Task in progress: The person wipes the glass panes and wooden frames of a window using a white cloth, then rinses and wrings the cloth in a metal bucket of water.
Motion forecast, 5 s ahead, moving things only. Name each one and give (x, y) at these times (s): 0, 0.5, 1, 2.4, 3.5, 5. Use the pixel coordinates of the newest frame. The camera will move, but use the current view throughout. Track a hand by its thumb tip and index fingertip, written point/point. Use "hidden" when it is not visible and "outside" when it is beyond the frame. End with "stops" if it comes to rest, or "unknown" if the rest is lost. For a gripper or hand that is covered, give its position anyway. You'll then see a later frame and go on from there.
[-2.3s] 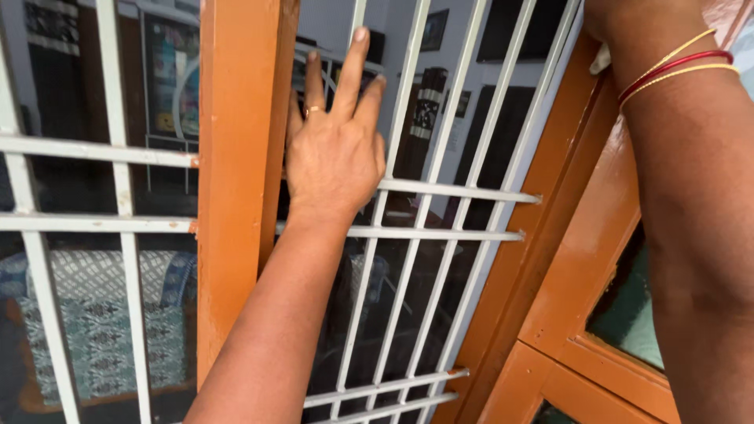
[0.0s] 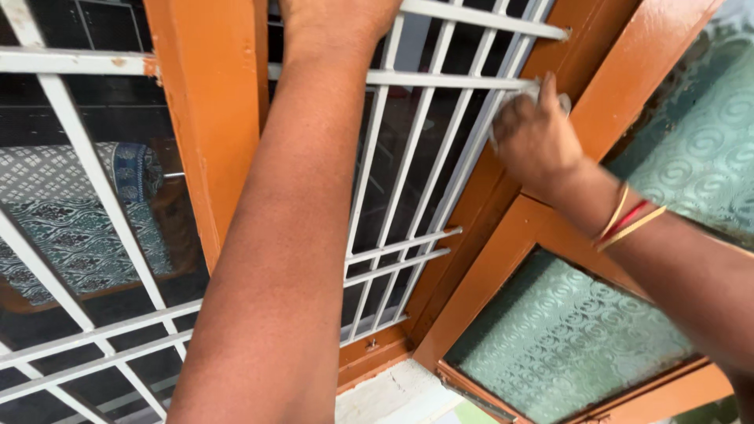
white cloth: (530, 104) (492, 175) (484, 136) outside outside outside
right hand: (511, 166)/(497, 133) (486, 216)/(474, 195) (487, 173)/(484, 164) outside outside outside

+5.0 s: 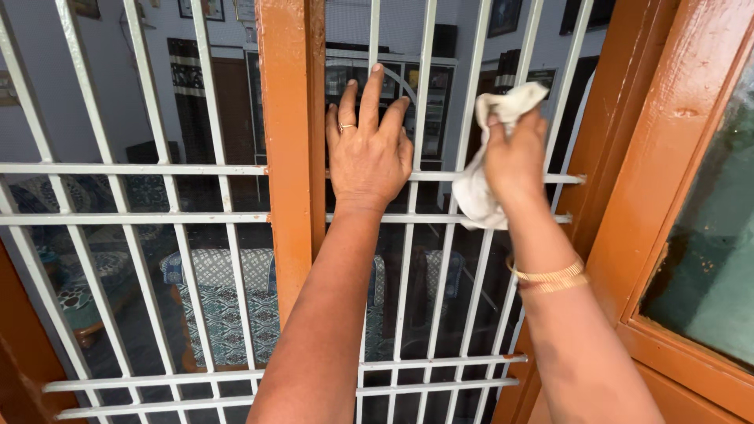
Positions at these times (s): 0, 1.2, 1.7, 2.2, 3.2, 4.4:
white cloth: (489, 153) (495, 106) (477, 162) (448, 130) (448, 98) (430, 141)
left hand: (396, 133)/(400, 101) (390, 132)/(395, 103) (387, 132)/(392, 104) (393, 138)/(396, 107) (390, 134)/(395, 104) (376, 128)/(378, 87)
right hand: (497, 118)/(529, 96) (506, 69)/(524, 47) (486, 184)/(497, 141) (447, 115)/(471, 100) (469, 44)/(466, 24) (408, 125)/(418, 110)

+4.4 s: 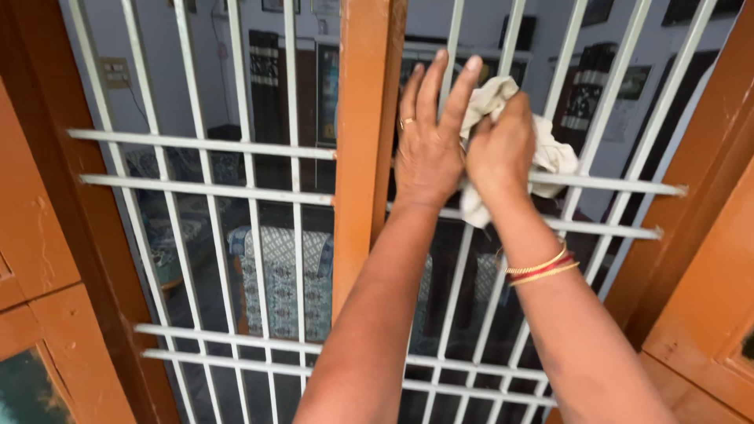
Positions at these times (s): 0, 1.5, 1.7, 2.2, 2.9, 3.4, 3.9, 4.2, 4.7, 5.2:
white cloth: (512, 130) (491, 142) (530, 194) outside outside outside outside hidden hidden outside
left hand: (457, 113)/(467, 68) (450, 166)/(481, 101) (444, 234)/(451, 180) (426, 391)/(454, 371) outside outside unknown
right hand: (490, 112)/(503, 95) (503, 148)/(519, 112) (539, 181)/(538, 156) outside/(578, 398) outside outside outside unknown

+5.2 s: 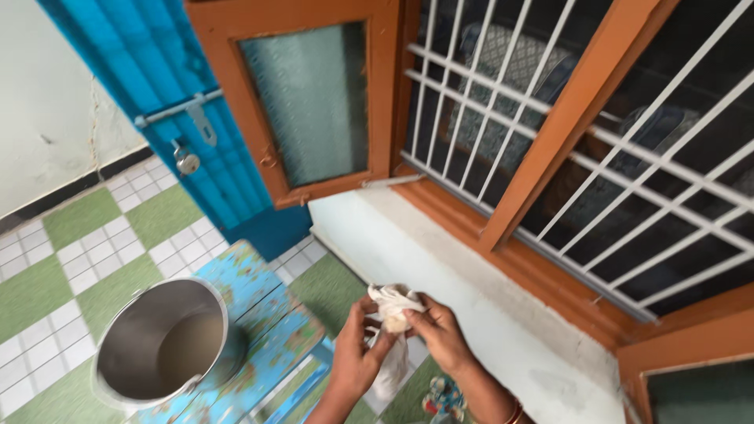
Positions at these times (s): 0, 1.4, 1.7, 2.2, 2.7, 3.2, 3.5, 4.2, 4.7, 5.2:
white cloth: (392, 324) (356, 260) (261, 211) (250, 283) (252, 281) (255, 279) (294, 307) (260, 294) (264, 291) (237, 274)
left hand: (394, 333)/(378, 299) (342, 286)/(327, 275) (207, 269)/(200, 267) (226, 292)/(221, 274) (253, 284)/(251, 273) (236, 288)/(229, 263) (248, 295)/(243, 292) (226, 288)/(214, 257) (230, 288)/(213, 250) (230, 281)/(223, 275)
right hand: (407, 312)/(397, 300) (350, 239)/(348, 218) (272, 178)/(270, 166) (260, 277)/(247, 264) (273, 306)/(272, 303) (256, 262)/(257, 258) (277, 290)/(272, 290) (253, 283)/(252, 278) (260, 269)/(253, 274) (262, 286)/(231, 249)

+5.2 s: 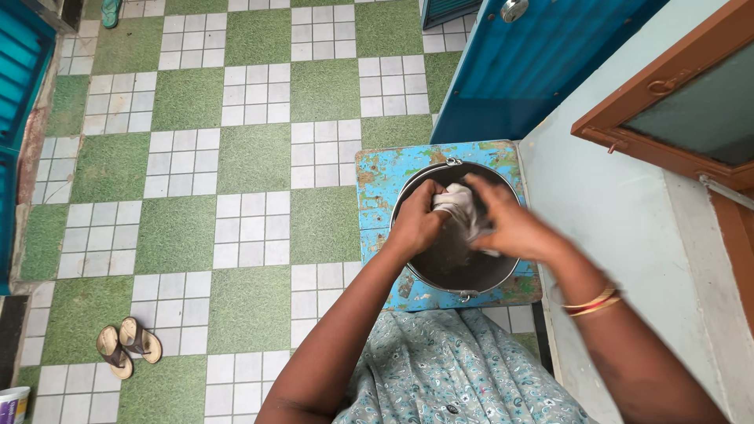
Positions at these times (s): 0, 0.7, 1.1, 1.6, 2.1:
left hand: (447, 214)/(441, 199) (487, 257)/(446, 184) (464, 237)/(462, 220) (460, 248)/(456, 228) (452, 228)/(441, 206)
right hand: (476, 248)/(470, 180) (483, 211)/(474, 176) (494, 239)/(475, 193) (462, 213)/(443, 192) (466, 219)/(453, 196)

